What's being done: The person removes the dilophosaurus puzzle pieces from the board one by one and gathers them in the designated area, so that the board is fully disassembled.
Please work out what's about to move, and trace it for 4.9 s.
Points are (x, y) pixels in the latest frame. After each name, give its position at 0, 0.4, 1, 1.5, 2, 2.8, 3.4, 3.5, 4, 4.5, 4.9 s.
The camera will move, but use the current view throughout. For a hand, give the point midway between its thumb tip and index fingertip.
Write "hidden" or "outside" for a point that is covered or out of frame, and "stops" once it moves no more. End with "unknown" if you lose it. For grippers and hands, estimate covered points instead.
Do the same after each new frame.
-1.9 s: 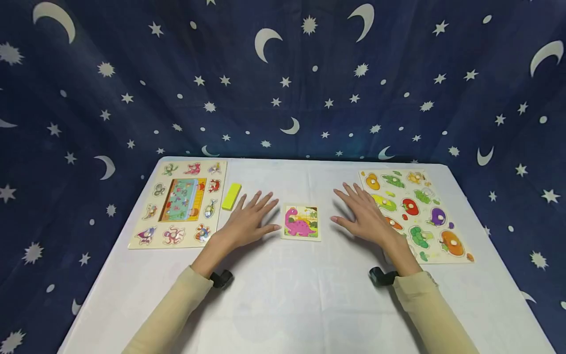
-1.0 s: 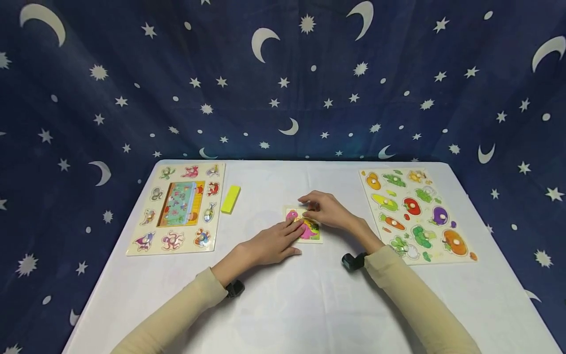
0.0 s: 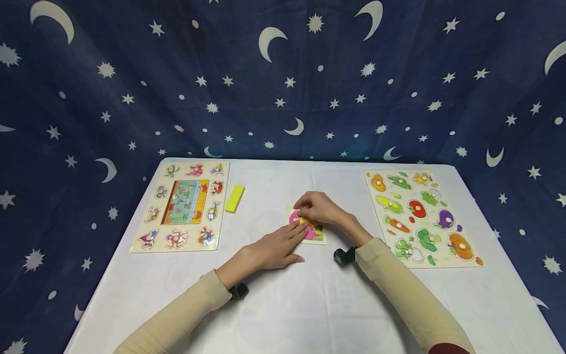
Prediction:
jigsaw piece with pink dinosaur head: (296, 214) (296, 214) (296, 214) (297, 211) (320, 204) (330, 204) stops
right hand: (298, 213) (299, 212) (298, 210) (300, 206) (321, 198) (331, 199) (325, 200) (320, 202) (309, 207) stops

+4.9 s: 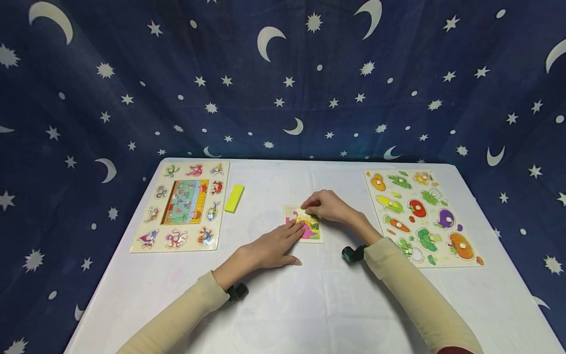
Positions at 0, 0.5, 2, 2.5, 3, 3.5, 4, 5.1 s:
pale cream jigsaw piece: (302, 212) (303, 213) (339, 206) (344, 203) (344, 204) hidden hidden hidden
right hand: (306, 211) (306, 210) (343, 202) (351, 199) (349, 199) (335, 202) (319, 209) (315, 210)

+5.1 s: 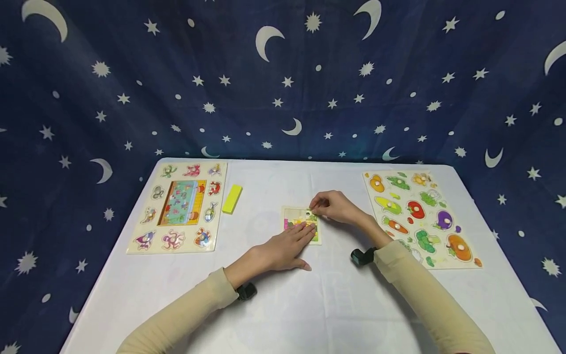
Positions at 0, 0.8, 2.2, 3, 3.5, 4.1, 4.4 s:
jigsaw corner piece with green and brown tree: (310, 213) (321, 212) (358, 207) hidden hidden (357, 207) (357, 207)
right hand: (314, 211) (323, 207) (361, 202) (338, 203) (316, 208) (295, 216) (291, 218)

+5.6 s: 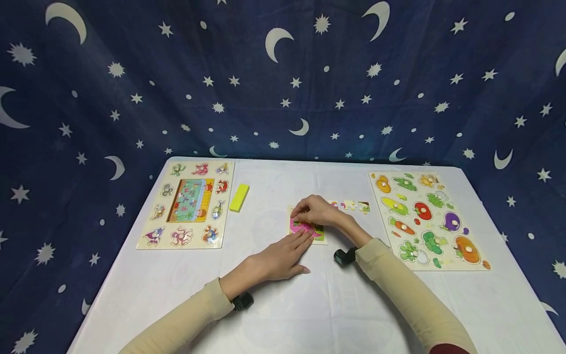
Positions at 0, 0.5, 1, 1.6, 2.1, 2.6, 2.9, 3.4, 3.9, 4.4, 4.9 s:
jigsaw piece with pink dinosaur neck: (295, 223) (296, 223) (295, 223) (297, 219) (314, 217) (334, 217) (334, 218) (334, 218) hidden hidden hidden
right hand: (295, 220) (295, 221) (295, 220) (296, 219) (313, 212) (334, 212) (335, 214) (332, 212) (315, 217) (309, 220) (310, 218)

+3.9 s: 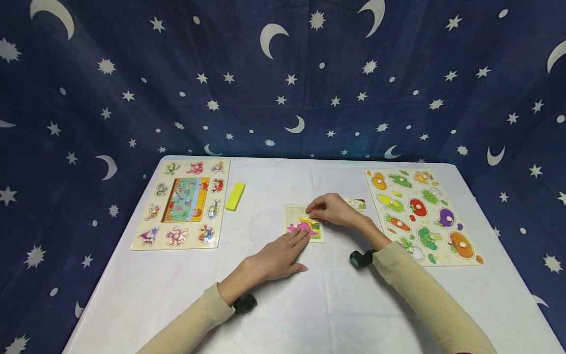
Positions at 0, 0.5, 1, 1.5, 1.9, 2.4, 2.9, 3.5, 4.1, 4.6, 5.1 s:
pink and yellow jigsaw piece: (303, 223) (304, 223) (304, 222) (315, 219) (333, 216) (348, 216) stops
right hand: (311, 215) (305, 218) (306, 216) (320, 212) (337, 212) (351, 210) (349, 210) (340, 209) (318, 216) (315, 221) (315, 221)

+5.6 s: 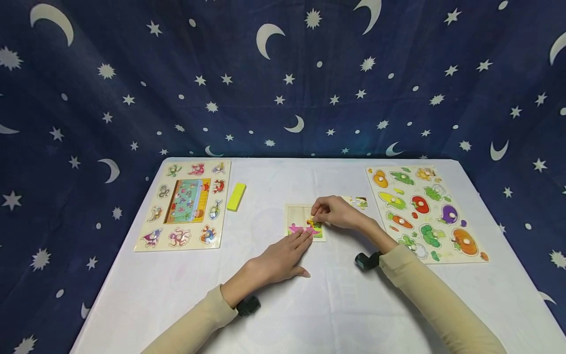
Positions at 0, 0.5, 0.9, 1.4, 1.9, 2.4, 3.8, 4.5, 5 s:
yellow and green jigsaw piece: (315, 221) (323, 219) (340, 218) (362, 217) stops
right hand: (316, 218) (325, 215) (342, 215) (363, 213) (364, 212) (362, 211) (319, 229) stops

